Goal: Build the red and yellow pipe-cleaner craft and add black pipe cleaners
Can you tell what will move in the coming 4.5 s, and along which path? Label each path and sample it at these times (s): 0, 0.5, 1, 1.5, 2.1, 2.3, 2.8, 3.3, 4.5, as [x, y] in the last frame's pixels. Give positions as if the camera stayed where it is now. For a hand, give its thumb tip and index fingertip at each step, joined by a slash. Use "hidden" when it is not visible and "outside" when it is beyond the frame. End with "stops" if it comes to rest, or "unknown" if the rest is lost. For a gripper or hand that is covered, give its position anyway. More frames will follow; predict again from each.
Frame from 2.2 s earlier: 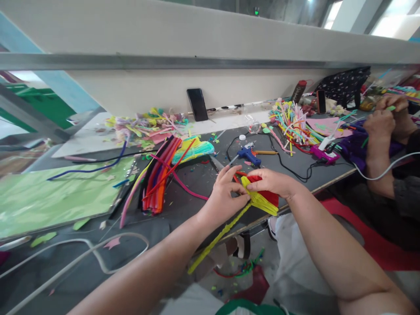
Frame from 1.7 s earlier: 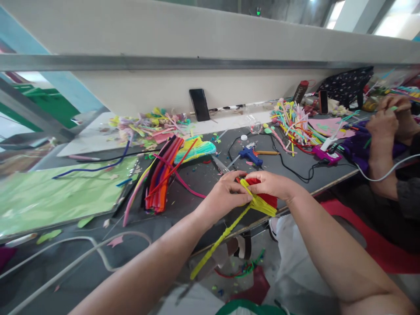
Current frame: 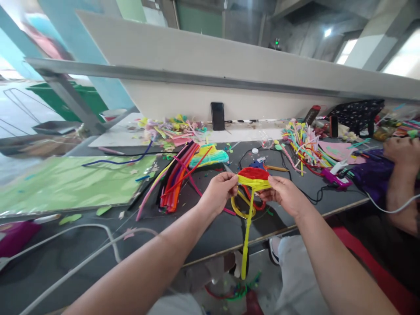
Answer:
left hand: [241, 176]/[239, 180] [244, 178]/[247, 178] [243, 177]/[241, 187] [242, 177]/[240, 185] [245, 180]/[241, 187] [248, 182]/[242, 189] [243, 180]/[242, 185] [235, 171]/[246, 184] [248, 193]/[250, 188]
right hand: [268, 178]/[260, 182] [269, 176]/[264, 181] [268, 176]/[262, 180] [273, 173]/[266, 175] [268, 174]/[268, 176] [268, 173]/[270, 176] [275, 174]/[271, 174] [272, 179]/[270, 177] [253, 194]/[252, 184]

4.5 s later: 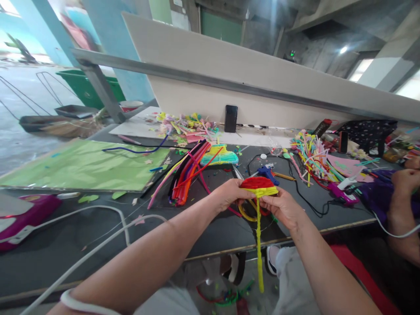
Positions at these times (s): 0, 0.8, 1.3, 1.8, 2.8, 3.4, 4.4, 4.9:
red and yellow pipe-cleaner craft: [258, 188] [263, 186] [268, 184] [267, 184] [255, 184] [258, 186] [268, 183] [267, 183]
left hand: [258, 196]/[259, 191] [248, 173]/[253, 186] [255, 190]/[251, 192] [254, 183]/[254, 188] [257, 191]/[256, 188] [258, 191]/[258, 191] [251, 181]/[248, 187] [252, 180]/[249, 185]
right hand: [263, 197]/[262, 188] [265, 193]/[266, 186] [270, 192]/[270, 185] [268, 191]/[268, 184] [268, 191]/[264, 183] [260, 194]/[257, 188] [270, 190]/[268, 185] [268, 191]/[267, 187]

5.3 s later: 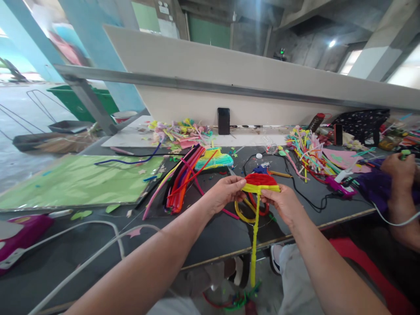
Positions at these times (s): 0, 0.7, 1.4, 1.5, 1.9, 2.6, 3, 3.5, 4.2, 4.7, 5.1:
red and yellow pipe-cleaner craft: [261, 184] [253, 184] [252, 184] [253, 184] [251, 182] [252, 184] [251, 183] [251, 184] [252, 187] [253, 187] [252, 184]
left hand: [247, 182]/[247, 185] [256, 194]/[259, 190] [254, 194]/[257, 190] [254, 195]/[258, 189] [253, 195]/[256, 190] [251, 190]/[255, 193] [250, 186]/[254, 192] [250, 187]/[253, 192] [247, 191]/[247, 191] [248, 194]/[249, 193] [249, 188]/[248, 174]

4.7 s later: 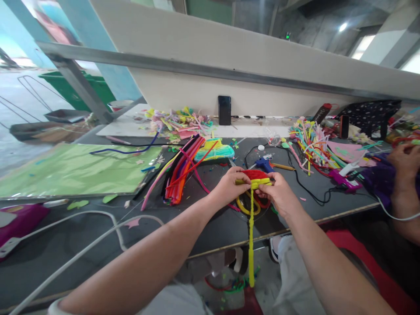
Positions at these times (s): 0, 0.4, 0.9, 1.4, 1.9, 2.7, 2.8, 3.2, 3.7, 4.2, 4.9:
left hand: [249, 186]/[250, 185] [251, 180]/[250, 166] [253, 183]/[253, 177] [255, 187]/[254, 187] [248, 189]/[245, 190] [253, 191]/[254, 186] [254, 186]/[253, 185] [254, 183]/[251, 186] [254, 189]/[256, 188] [254, 182]/[252, 183] [253, 181]/[251, 183]
right hand: [257, 185]/[266, 176] [261, 182]/[267, 174] [264, 180]/[270, 170] [263, 181]/[268, 172] [262, 181]/[266, 174] [262, 181]/[265, 175] [262, 181]/[265, 176] [262, 181]/[264, 175] [262, 180]/[262, 176] [260, 182]/[260, 177] [260, 184]/[261, 174]

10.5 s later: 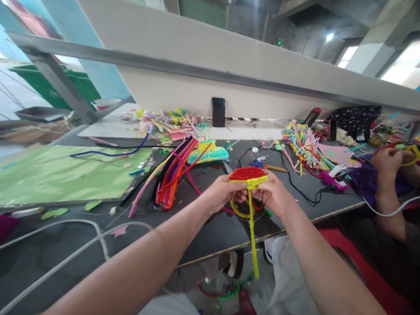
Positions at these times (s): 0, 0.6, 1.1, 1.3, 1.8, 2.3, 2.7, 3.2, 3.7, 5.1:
red and yellow pipe-cleaner craft: [249, 178] [249, 181] [246, 175] [243, 165] [255, 195] [245, 203] [245, 201] [244, 198] [243, 199] [242, 203]
left hand: [249, 185]/[248, 186] [251, 191]/[249, 191] [244, 181]/[243, 183] [240, 174]/[241, 176] [240, 195]/[254, 191] [234, 196]/[240, 194] [237, 197]/[238, 199] [237, 194]/[238, 195] [235, 195]/[240, 193] [238, 197]/[240, 200]
right hand: [258, 185]/[258, 172] [257, 194]/[254, 176] [269, 173]/[266, 171] [276, 168]/[270, 171] [275, 175]/[259, 179] [252, 198]/[249, 194] [252, 195]/[250, 191] [252, 193]/[250, 188] [247, 195]/[247, 191] [249, 199]/[247, 201]

